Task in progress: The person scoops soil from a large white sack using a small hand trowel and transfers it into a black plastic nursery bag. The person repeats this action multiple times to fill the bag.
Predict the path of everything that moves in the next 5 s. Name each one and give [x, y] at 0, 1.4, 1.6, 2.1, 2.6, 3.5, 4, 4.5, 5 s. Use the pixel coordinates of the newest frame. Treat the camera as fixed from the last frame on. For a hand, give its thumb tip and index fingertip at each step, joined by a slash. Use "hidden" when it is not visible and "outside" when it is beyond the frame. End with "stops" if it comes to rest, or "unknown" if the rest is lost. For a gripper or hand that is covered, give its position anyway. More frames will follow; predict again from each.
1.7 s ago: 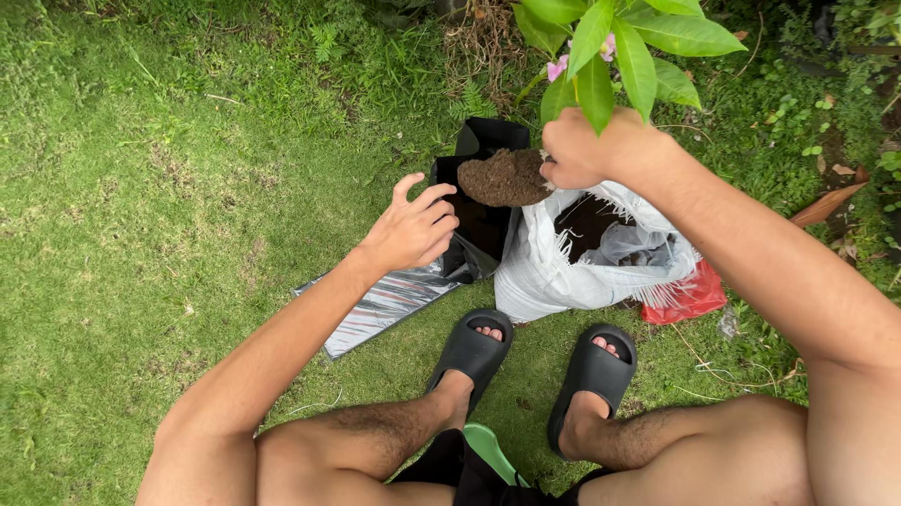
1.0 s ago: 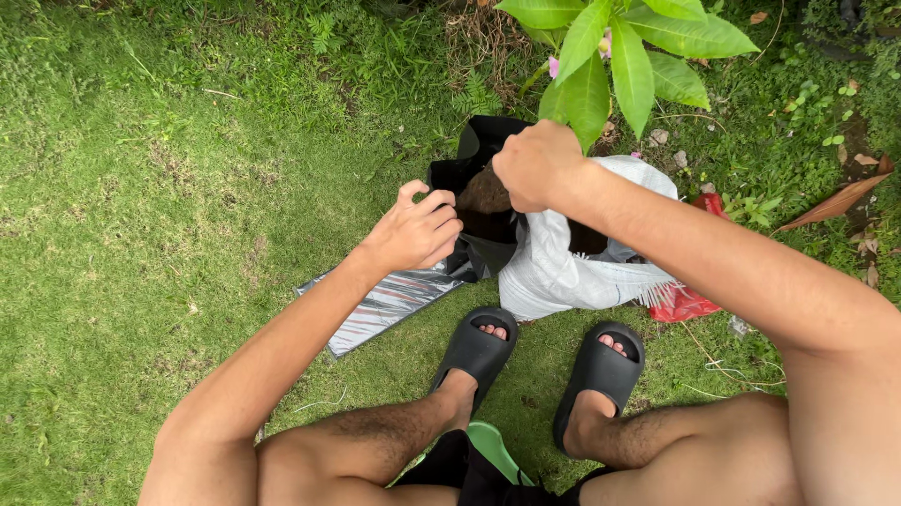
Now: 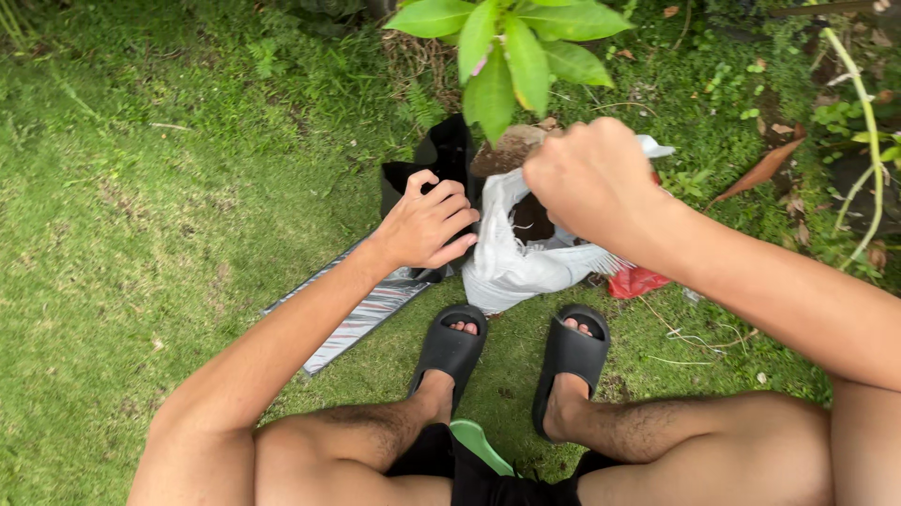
small hand trowel: [512, 150] [561, 201] [548, 206] [531, 230] [534, 206] hidden hidden hidden hidden
large white woven sack: [542, 236] [524, 219] [523, 220] [533, 215] [533, 215] [528, 221] [528, 224] stops
left hand: [474, 240]/[471, 216] [491, 227]/[473, 213] [481, 229]/[471, 220] [502, 203]/[492, 183] [489, 204]/[478, 199] [492, 241]/[481, 236] [485, 229]/[492, 224] [473, 236]/[475, 229] [470, 236]/[472, 221]
right hand: [563, 185]/[567, 184] [606, 223]/[612, 229] [582, 225]/[586, 231] [557, 262]/[563, 265] [556, 237]/[558, 243] [562, 211]/[564, 214] [550, 208]/[551, 215] [530, 202]/[537, 208] [539, 210]/[539, 214]

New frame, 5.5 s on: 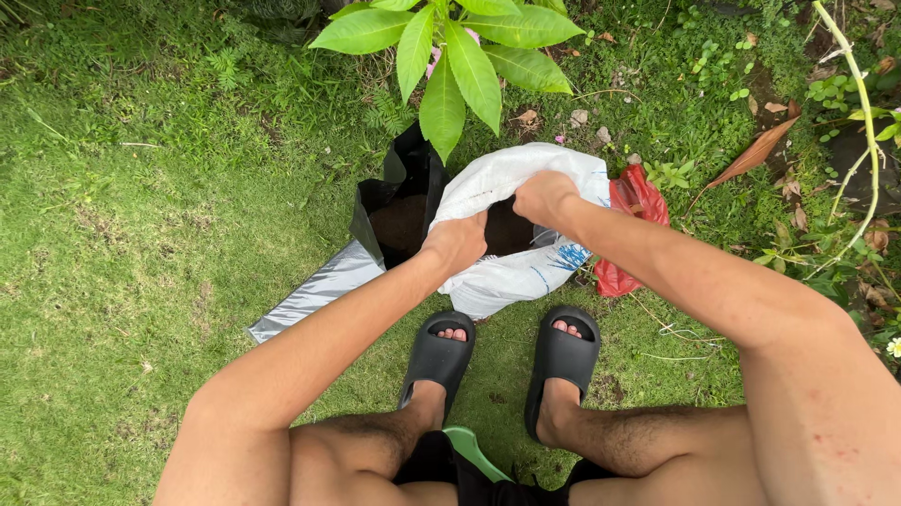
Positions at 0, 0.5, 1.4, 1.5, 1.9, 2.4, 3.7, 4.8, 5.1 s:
small hand trowel: hidden [499, 215] [511, 223] [512, 224] [518, 228] [511, 229] [526, 236] [529, 221] [537, 214]
left hand: [462, 241]/[463, 228] [466, 242]/[463, 230] [460, 245]/[464, 230] [460, 245]/[463, 229] [457, 246]/[451, 239] [459, 246]/[454, 242] [486, 265]/[479, 262] [498, 256]/[481, 253] [501, 251]/[479, 246]
right hand: [531, 209]/[533, 213] [523, 225]/[533, 223] [536, 210]/[546, 214] [536, 214]/[548, 218] [546, 222]/[556, 225] [541, 234]/[546, 237] [561, 244]/[564, 240] [563, 223]/[573, 212] [579, 218]/[589, 204]

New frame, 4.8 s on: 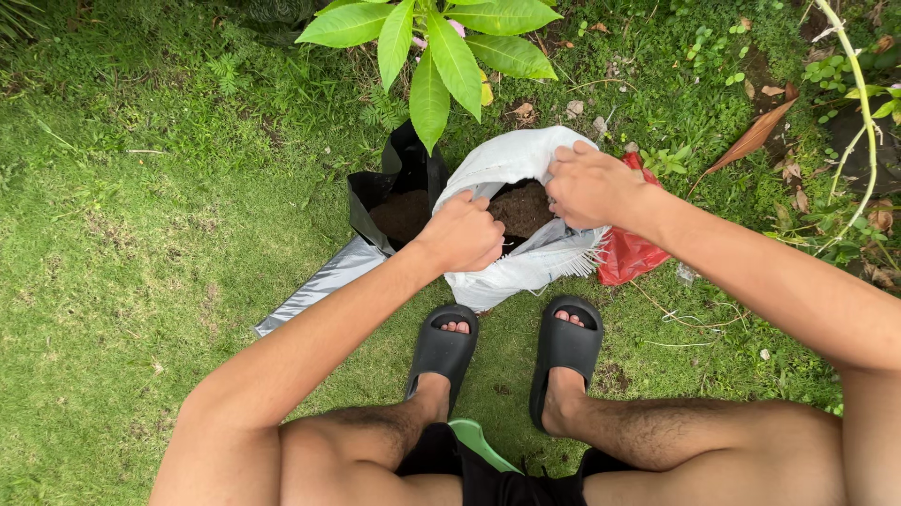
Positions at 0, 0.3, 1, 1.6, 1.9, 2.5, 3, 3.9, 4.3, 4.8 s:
small hand trowel: [524, 209] [531, 203] [526, 200] [493, 183] [457, 179] [442, 178] [419, 189] [409, 174] [418, 152] [550, 183]
black plastic nursery bag: [396, 197] [396, 197] [396, 197] [396, 197] [397, 211] [410, 213] [402, 215] [405, 212] [409, 206] [387, 199]
left hand: [494, 246]/[476, 243] [496, 241]/[474, 236] [452, 233]/[445, 217] [399, 206]/[395, 201] [387, 207]/[382, 204] [391, 213]/[381, 207] [377, 227]/[359, 185] [378, 224]/[364, 186] [392, 204]/[389, 181] [488, 218]/[487, 209]
right hand: [559, 211]/[568, 199] [575, 205]/[584, 190] [579, 200]/[594, 187] [551, 182]/[573, 162] [509, 171]/[532, 154] [487, 167]/[504, 147] [465, 174]/[466, 159] [447, 200]/[458, 196] [465, 194]/[466, 187] [601, 217]/[605, 223]

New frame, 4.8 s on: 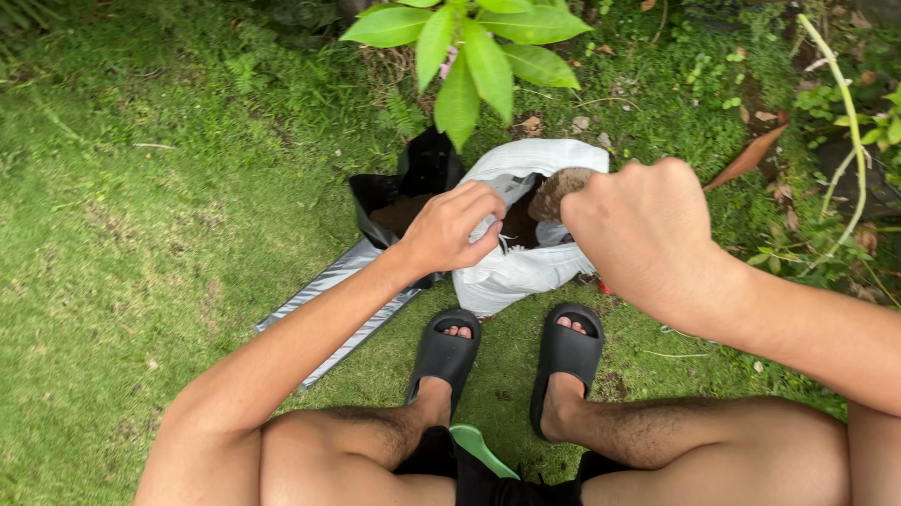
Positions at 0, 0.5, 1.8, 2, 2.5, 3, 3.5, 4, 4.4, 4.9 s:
small hand trowel: [559, 194] [544, 204] hidden hidden hidden hidden [514, 226] [513, 235] [512, 242] [515, 251]
left hand: [494, 225]/[494, 217] [495, 236]/[510, 236] [460, 244]/[461, 230] [440, 252]/[449, 242] [485, 262]/[482, 258] [458, 244]/[454, 234] [463, 254]/[466, 249] [462, 268]/[460, 271] [472, 270]/[469, 274] [475, 271]/[471, 276]
right hand: [607, 230]/[612, 235] [579, 227]/[582, 232] [536, 209]/[540, 211] [533, 205]/[535, 205] [524, 209]/[527, 208] [527, 215]/[532, 215] [533, 225]/[539, 222] [521, 238]/[524, 238] [534, 244]/[541, 237] [537, 248]/[548, 240]

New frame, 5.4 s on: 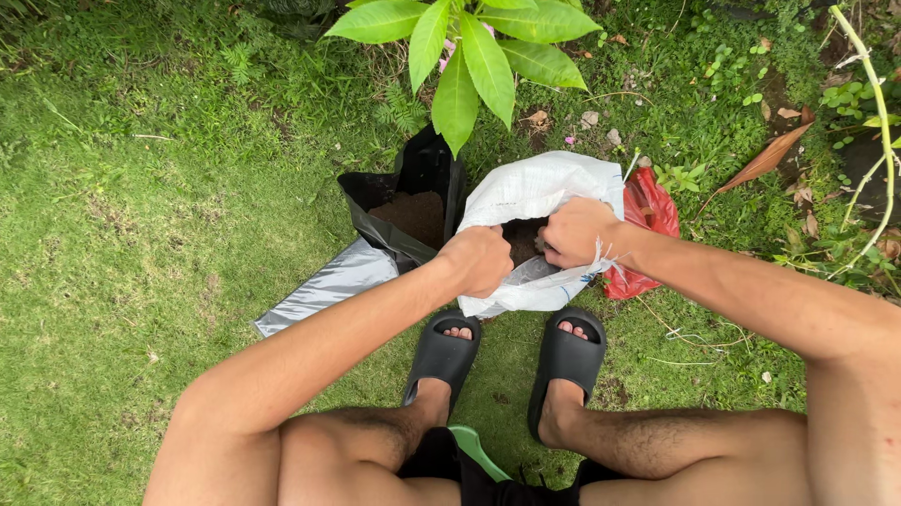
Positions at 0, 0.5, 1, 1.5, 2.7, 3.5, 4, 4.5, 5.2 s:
small hand trowel: [531, 245] [528, 239] [529, 225] [553, 221] [507, 174] [440, 179] [425, 188] [402, 192] [401, 179]
black plastic nursery bag: [404, 201] [404, 201] [404, 201] [404, 201] [427, 204] [417, 210] [413, 219] [407, 220] [412, 209]
left hand: [489, 272]/[484, 273] [493, 268]/[481, 263] [493, 273]/[497, 246] [507, 277]/[549, 196] [411, 187]/[409, 178] [393, 225]/[376, 188] [392, 240]/[355, 187] [390, 251]/[359, 190] [403, 250]/[358, 186]
right hand: [549, 251]/[565, 242] [550, 245]/[565, 236] [557, 218]/[568, 210] [586, 212]/[599, 201] [568, 154]/[580, 134] [481, 157]/[497, 142] [456, 164]/[471, 145] [435, 175]/[437, 169] [431, 175]/[440, 175]

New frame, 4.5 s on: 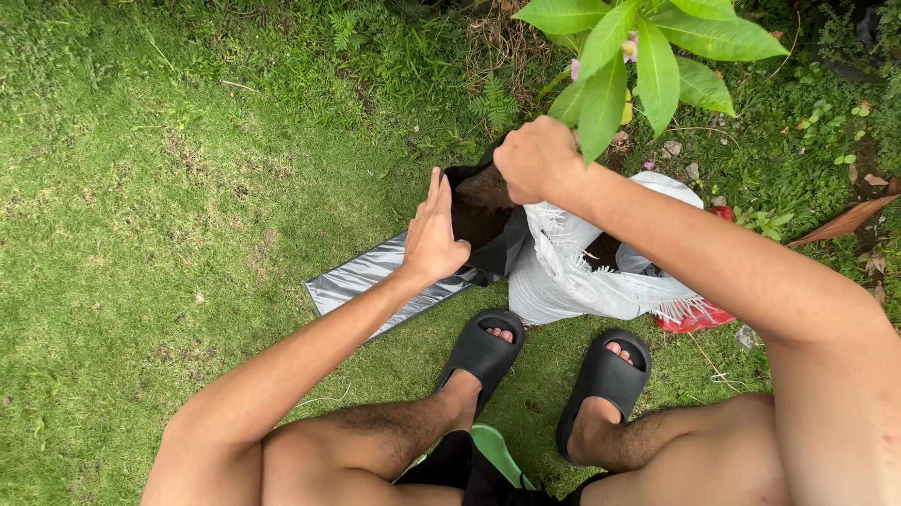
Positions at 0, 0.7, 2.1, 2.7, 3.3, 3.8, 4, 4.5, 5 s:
small hand trowel: [484, 187] [488, 174] [714, 238] [628, 238] [693, 236] [621, 223] [603, 222] hidden hidden
large white woven sack: [598, 257] [598, 257] [605, 247] [572, 243] [584, 243] [589, 242] [587, 243] [594, 249] [593, 255]
black plastic nursery bag: [481, 216] [490, 206] [484, 193] stops
left hand: [457, 245]/[440, 176] [471, 246]/[440, 172] [637, 262]/[639, 256] [559, 253]/[569, 239] [552, 233]/[576, 202] [545, 241]/[565, 212] [561, 239]/[566, 225] [559, 285]/[553, 285] [563, 277]/[560, 265]
right hand: [523, 177]/[527, 171] [521, 177]/[529, 178] [791, 253]/[803, 251] [665, 251]/[664, 253] [744, 259]/[734, 260] [654, 248]/[653, 248] [632, 242]/[630, 242] [629, 229]/[627, 232] [619, 232]/[621, 237]

